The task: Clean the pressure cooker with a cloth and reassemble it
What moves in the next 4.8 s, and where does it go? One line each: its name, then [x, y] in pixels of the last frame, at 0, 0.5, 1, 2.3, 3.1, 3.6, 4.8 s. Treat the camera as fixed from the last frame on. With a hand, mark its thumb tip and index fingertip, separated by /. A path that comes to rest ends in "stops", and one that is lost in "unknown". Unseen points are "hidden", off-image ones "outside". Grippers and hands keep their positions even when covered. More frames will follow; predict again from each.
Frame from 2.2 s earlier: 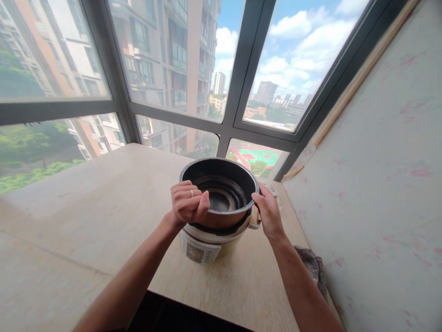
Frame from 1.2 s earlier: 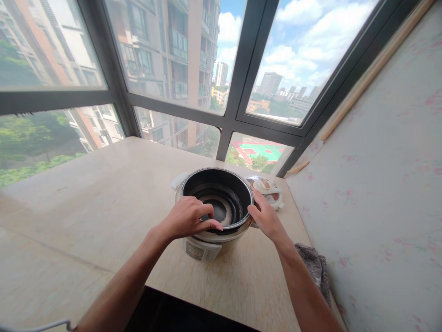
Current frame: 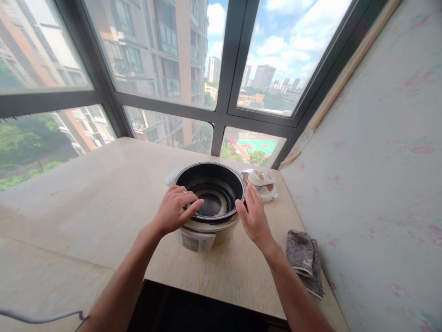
black metal inner pot: [210, 192] [207, 183] stops
round pressure cooker lid: [259, 184] [259, 184] [259, 184] [259, 184] [257, 182] [271, 204] [261, 249]
left hand: [202, 201]/[196, 209] [199, 200]/[199, 209] [201, 200]/[200, 209] [189, 189]/[192, 197] [187, 191]/[192, 198] [189, 189]/[191, 197] [255, 253]/[262, 230]
right hand: [238, 202]/[243, 187] [238, 200]/[243, 183] [237, 193]/[240, 180] [261, 173]/[263, 171] [255, 177]/[259, 174] [264, 198]/[268, 192] [250, 244]/[253, 232]

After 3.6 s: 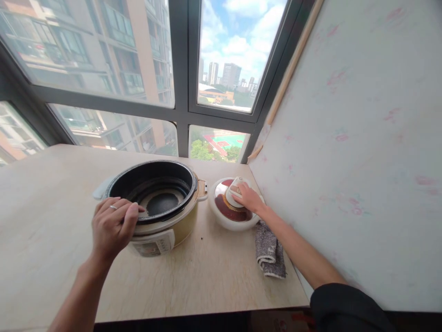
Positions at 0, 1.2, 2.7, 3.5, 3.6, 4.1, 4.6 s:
round pressure cooker lid: [234, 202] [225, 250] stops
gray cloth: [269, 250] [269, 250] [273, 240] [253, 260] [253, 268] [244, 286] [213, 273]
left hand: [135, 205]/[142, 212] [225, 254]/[229, 230] [235, 251]/[234, 232] [238, 248]/[239, 229] [236, 248]/[238, 226] [234, 237]/[240, 228] [205, 261]/[199, 241]
right hand: [232, 195]/[235, 189] [219, 246]/[223, 233] [271, 241]/[284, 218] [250, 257]/[253, 231] [250, 265]/[255, 238] [242, 292]/[242, 256] [215, 289]/[216, 247]

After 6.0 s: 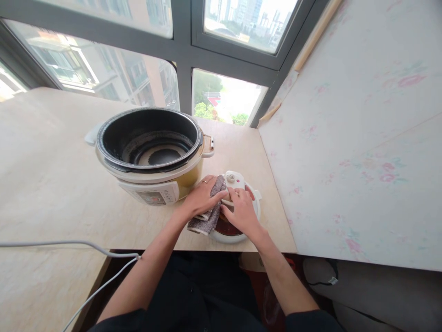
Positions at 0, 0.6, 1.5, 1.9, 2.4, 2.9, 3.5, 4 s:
gray cloth: [209, 210] [213, 202] [238, 191] [238, 193] [215, 192] [232, 181] [220, 192] [209, 217]
left hand: [226, 192]/[220, 178] [226, 183]/[225, 173] [241, 192]/[253, 178] [233, 196]/[247, 193] [220, 192]/[229, 177] [242, 178]/[245, 176] [224, 193]/[225, 178] [213, 212]/[206, 194]
right hand: [223, 204]/[227, 188] [227, 208]/[230, 194] [237, 209]/[259, 191] [238, 205]/[264, 188] [238, 205]/[255, 188] [239, 205]/[242, 194] stops

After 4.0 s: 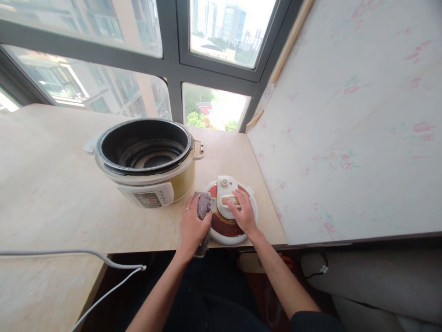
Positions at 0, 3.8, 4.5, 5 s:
gray cloth: [203, 216] [193, 234] [197, 212] [223, 199]
left hand: [207, 211]/[200, 195] [200, 224]/[185, 207] [202, 208]/[192, 186] [228, 197]/[227, 177]
right hand: [230, 202]/[231, 192] [257, 203]/[244, 204] [267, 202]/[262, 200] [266, 200]/[259, 198]

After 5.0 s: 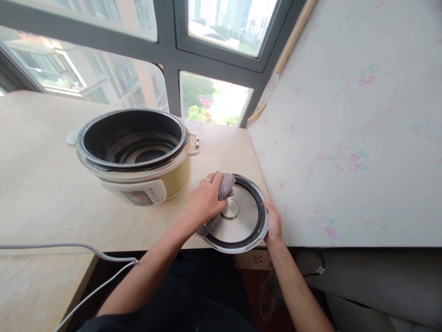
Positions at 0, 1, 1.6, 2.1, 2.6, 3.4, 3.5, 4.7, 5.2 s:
round pressure cooker lid: [231, 212] [229, 218] [228, 218] [228, 217] [228, 217] [228, 220] [228, 218] [221, 213] [222, 210]
gray cloth: [219, 198] [228, 200] [235, 218] [218, 229] [221, 202] [205, 201] [206, 200] [234, 197] [227, 223]
left hand: [224, 197]/[223, 176] [237, 199]/[239, 190] [252, 233]/[257, 225] [232, 246]/[241, 240] [224, 208]/[231, 188] [210, 202]/[217, 186] [211, 200]/[218, 186] [246, 206]/[252, 204] [237, 237]/[243, 240]
right hand: [264, 201]/[257, 198] [266, 209]/[262, 199] [266, 211]/[260, 206] [267, 211]/[260, 204] [266, 215]/[263, 207] [265, 218]/[263, 210] [265, 218]/[264, 209] [259, 213]/[255, 205] [263, 208]/[254, 203]

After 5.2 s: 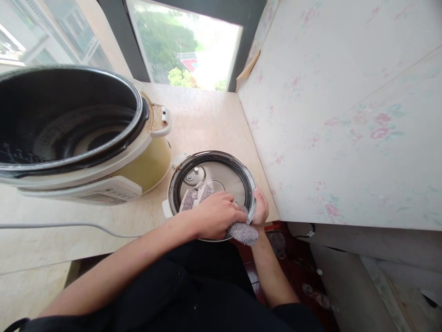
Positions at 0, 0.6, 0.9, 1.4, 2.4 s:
gray cloth: [218, 211] [183, 214] [186, 198] [196, 169] [226, 187]
left hand: [229, 225]/[236, 227] [195, 225]/[199, 228] [187, 201]/[202, 196] [199, 167]/[205, 160] [215, 195]/[228, 180]
right hand: [256, 189]/[247, 183] [254, 190]/[246, 186] [252, 190]/[246, 185] [251, 190]/[250, 180] [253, 199]/[250, 191]

